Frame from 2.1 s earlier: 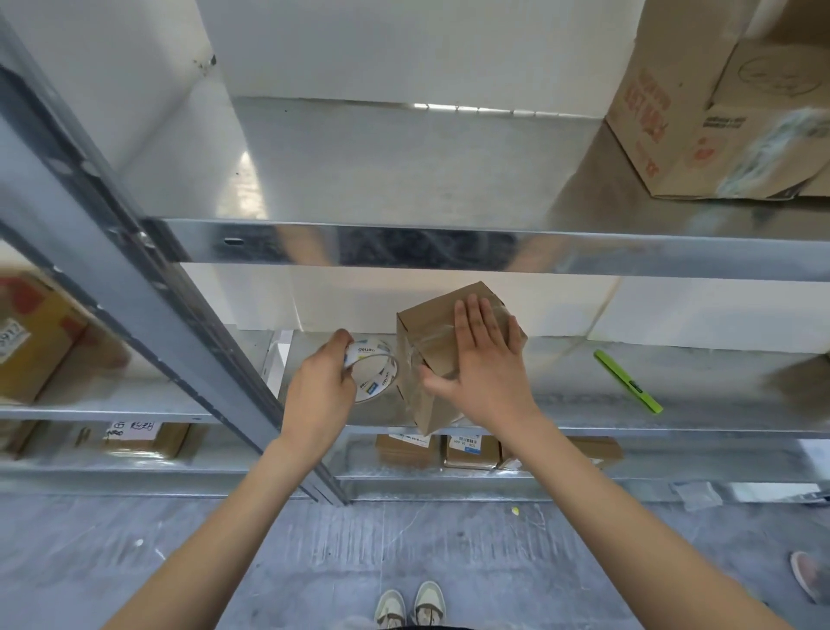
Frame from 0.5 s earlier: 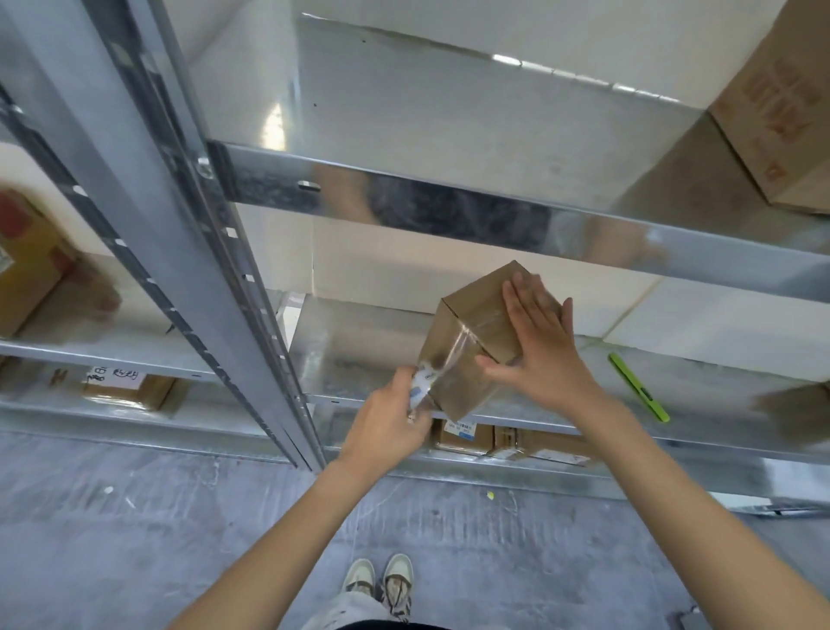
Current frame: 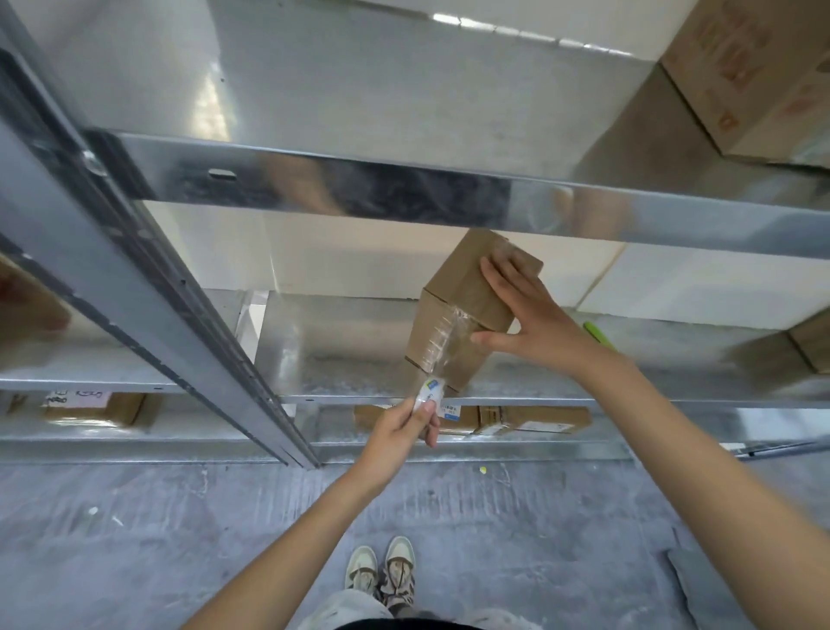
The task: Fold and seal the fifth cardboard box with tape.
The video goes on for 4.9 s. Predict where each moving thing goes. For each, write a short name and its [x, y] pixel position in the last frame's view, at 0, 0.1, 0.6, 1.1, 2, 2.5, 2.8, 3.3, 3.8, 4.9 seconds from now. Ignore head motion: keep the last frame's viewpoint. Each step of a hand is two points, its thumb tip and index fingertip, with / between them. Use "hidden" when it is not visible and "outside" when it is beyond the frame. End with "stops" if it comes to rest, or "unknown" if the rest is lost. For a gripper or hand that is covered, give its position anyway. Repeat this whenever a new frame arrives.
brown cardboard box with handwriting and shipping label: [469, 309] [469, 309] [473, 317] [464, 332] [465, 346] [457, 350] [457, 349] [453, 351] [470, 341] [470, 340]
roll of clear tape: [429, 395] [424, 394] [400, 394] [422, 318] [404, 335] [391, 335] [389, 346] hidden hidden [369, 364]
left hand: [429, 400]/[437, 427] [425, 397]/[432, 422] [401, 408]/[377, 412] [388, 317]/[422, 277] [434, 340]/[428, 312] [408, 316]/[408, 315] [403, 328]/[410, 327] [386, 351]/[387, 347] [382, 353]/[376, 359] [373, 370]/[376, 321]
right hand: [469, 335]/[483, 255] [466, 348]/[482, 258] [489, 323]/[511, 255] [519, 326]/[517, 309] [521, 344]/[510, 342] [514, 336]/[508, 334] [516, 332]/[510, 332] [517, 331]/[511, 333] [400, 367]/[391, 327] [419, 389]/[389, 295]

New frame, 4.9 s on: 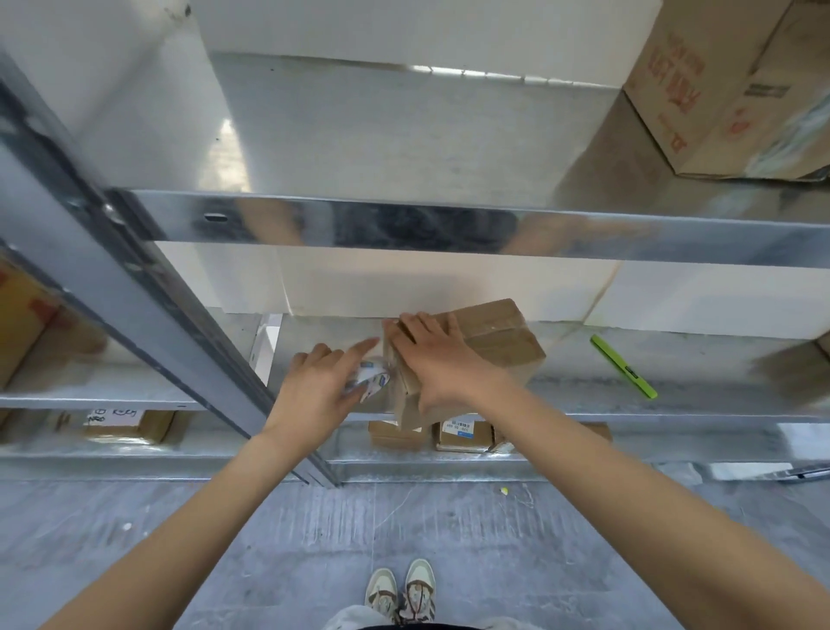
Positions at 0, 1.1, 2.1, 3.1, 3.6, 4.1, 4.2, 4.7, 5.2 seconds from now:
brown cardboard box with handwriting and shipping label: [464, 356] [439, 347] [467, 344] [482, 331] [481, 334] [483, 335] [481, 333] [486, 330] [491, 331]
roll of clear tape: [367, 381] [377, 303] [390, 324] [446, 383] [456, 414] [453, 410] [449, 410] [431, 422] [421, 424]
green utility knife: [624, 366] [624, 366] [624, 366] [624, 366] [620, 357] [612, 358] [602, 363] [529, 380] [502, 369]
left hand: [371, 386]/[373, 339] [317, 326]/[336, 291] [341, 324]/[392, 274] [437, 367]/[462, 307] [457, 372]/[479, 328] [459, 377]/[472, 325] [463, 376]/[474, 323] [457, 383]/[472, 330] [457, 388]/[473, 330]
right hand: [416, 405]/[386, 315] [449, 379]/[483, 283] [499, 374]/[503, 287] [474, 370]/[475, 302] [615, 363]/[622, 344] [626, 377]/[627, 375] [617, 382]/[621, 381] [552, 403]/[562, 429] [507, 367]/[512, 387]

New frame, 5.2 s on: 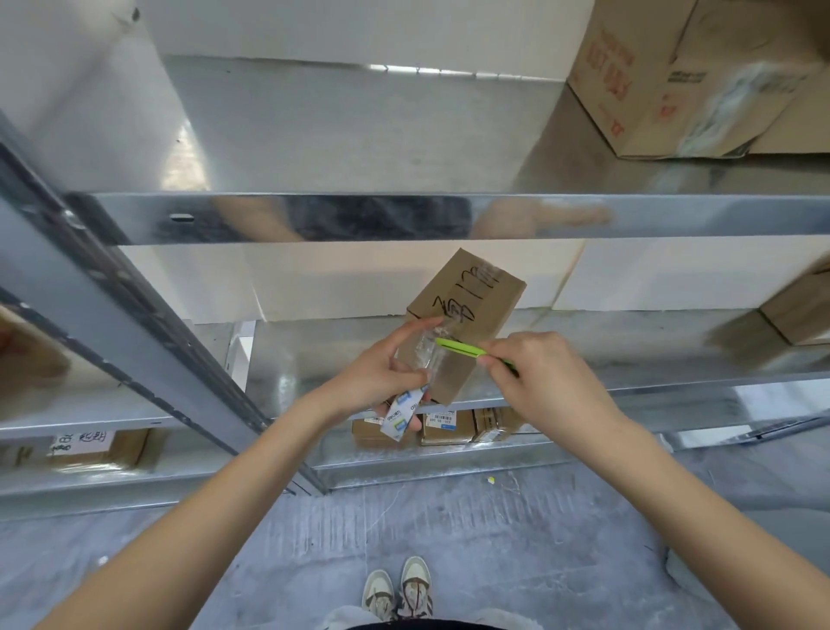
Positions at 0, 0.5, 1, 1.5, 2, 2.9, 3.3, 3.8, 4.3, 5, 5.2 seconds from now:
brown cardboard box with handwriting and shipping label: [464, 321] [463, 321] [460, 320] [457, 326] [457, 326] [430, 373] [420, 369] [416, 372] [406, 362] [412, 365] [413, 365]
roll of clear tape: [402, 412] [389, 408] [381, 420] [304, 351] stops
green utility knife: [475, 352] [460, 350] [479, 379] [577, 351] [535, 348] [542, 361] stops
left hand: [434, 375]/[445, 319] [422, 368]/[450, 315] [415, 385]/[445, 308] [321, 358]/[316, 355] [321, 379]/[320, 361] [443, 302]/[445, 311] [438, 300]/[437, 310] [435, 292]/[438, 296] [363, 353]/[338, 346] [366, 339]/[366, 357] [367, 337]/[371, 354]
right hand: [480, 350]/[486, 369] [467, 350]/[482, 366] [496, 380]/[508, 397] [598, 387]/[587, 378] [541, 379]/[550, 353] [501, 348]/[479, 350] [482, 323]/[476, 304] [458, 346]/[454, 322] [451, 351]/[454, 330] [471, 333]/[456, 341] [474, 332]/[478, 324]

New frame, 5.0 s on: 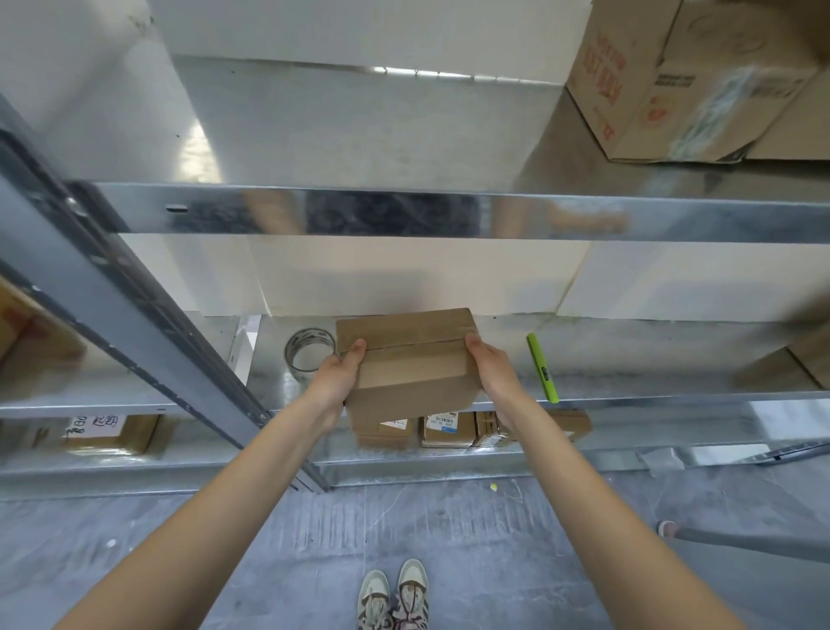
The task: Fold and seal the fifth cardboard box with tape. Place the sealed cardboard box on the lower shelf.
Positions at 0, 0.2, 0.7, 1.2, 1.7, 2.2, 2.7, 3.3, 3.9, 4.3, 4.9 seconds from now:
brown cardboard box with handwriting and shipping label: [410, 364] [411, 364] [417, 361] [416, 360] [411, 334] [432, 347] [431, 346] [430, 343] [451, 495] [442, 509] [421, 409]
left hand: [364, 335]/[364, 354] [365, 334]/[369, 352] [323, 336]/[357, 355] [320, 322]/[358, 351] [377, 370]/[335, 304] [398, 382]/[358, 293] [391, 373]/[369, 298] [400, 367]/[364, 298] [357, 469]/[367, 468] [378, 502]/[402, 498] [388, 393]/[392, 393]
right hand: [469, 334]/[454, 341] [471, 333]/[477, 326] [349, 379]/[356, 338] [482, 313]/[481, 325] [462, 372]/[482, 329] [379, 348]/[402, 306] [367, 352]/[378, 317] [482, 327]/[506, 313] [529, 474]/[516, 467] [504, 498]/[485, 500] [463, 392]/[460, 396]

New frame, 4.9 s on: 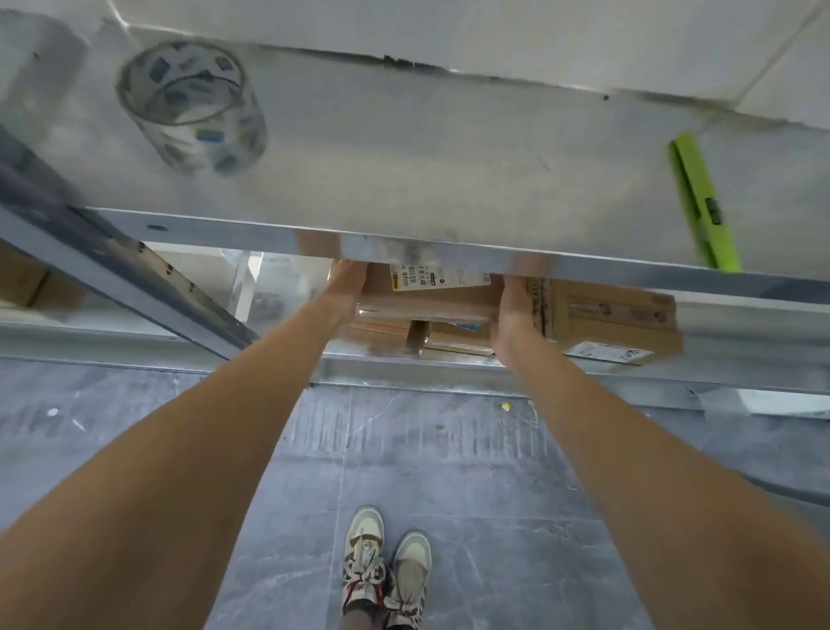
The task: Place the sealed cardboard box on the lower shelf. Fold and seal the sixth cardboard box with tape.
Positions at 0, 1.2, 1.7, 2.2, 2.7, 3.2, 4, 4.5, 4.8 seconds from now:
left hand: [375, 251]/[384, 256] [309, 264]/[314, 280] unknown
right hand: [502, 266]/[492, 277] [752, 309]/[681, 321] unknown

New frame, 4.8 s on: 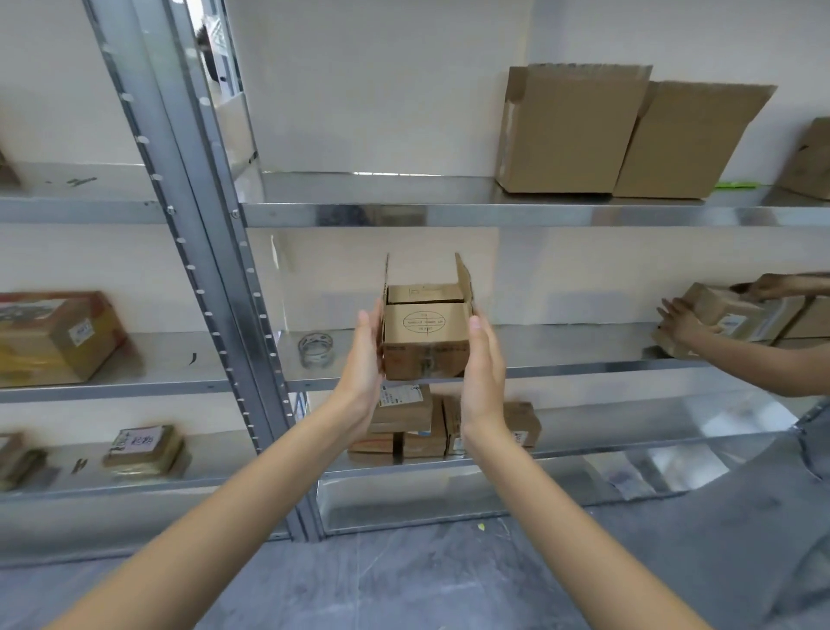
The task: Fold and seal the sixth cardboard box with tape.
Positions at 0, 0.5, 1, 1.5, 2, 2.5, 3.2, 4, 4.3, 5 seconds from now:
roll of clear tape: [315, 348] [315, 348] [315, 348] [315, 348] [315, 348] [317, 345] [395, 311] [398, 314] [403, 314] [400, 308]
small cardboard box with red print: [425, 333] [432, 329] [419, 317] [406, 337] [408, 342] [404, 341] [402, 342] [404, 318] stops
left hand: [365, 312]/[399, 300] [385, 309]/[404, 299] [390, 300]/[395, 299] [399, 342]/[374, 327] [392, 341]/[367, 331] [340, 359]/[331, 347] [394, 302]/[392, 315] [407, 301]/[402, 292] [408, 298]/[410, 286] [411, 299]/[412, 286]
right hand: [472, 320]/[472, 301] [472, 308]/[460, 306] [449, 293]/[439, 300] [431, 328]/[424, 318] [409, 328]/[406, 329] [412, 335]/[407, 338] [408, 334]/[407, 328] [399, 292]/[396, 305] [407, 296]/[403, 301] [407, 292]/[408, 292]

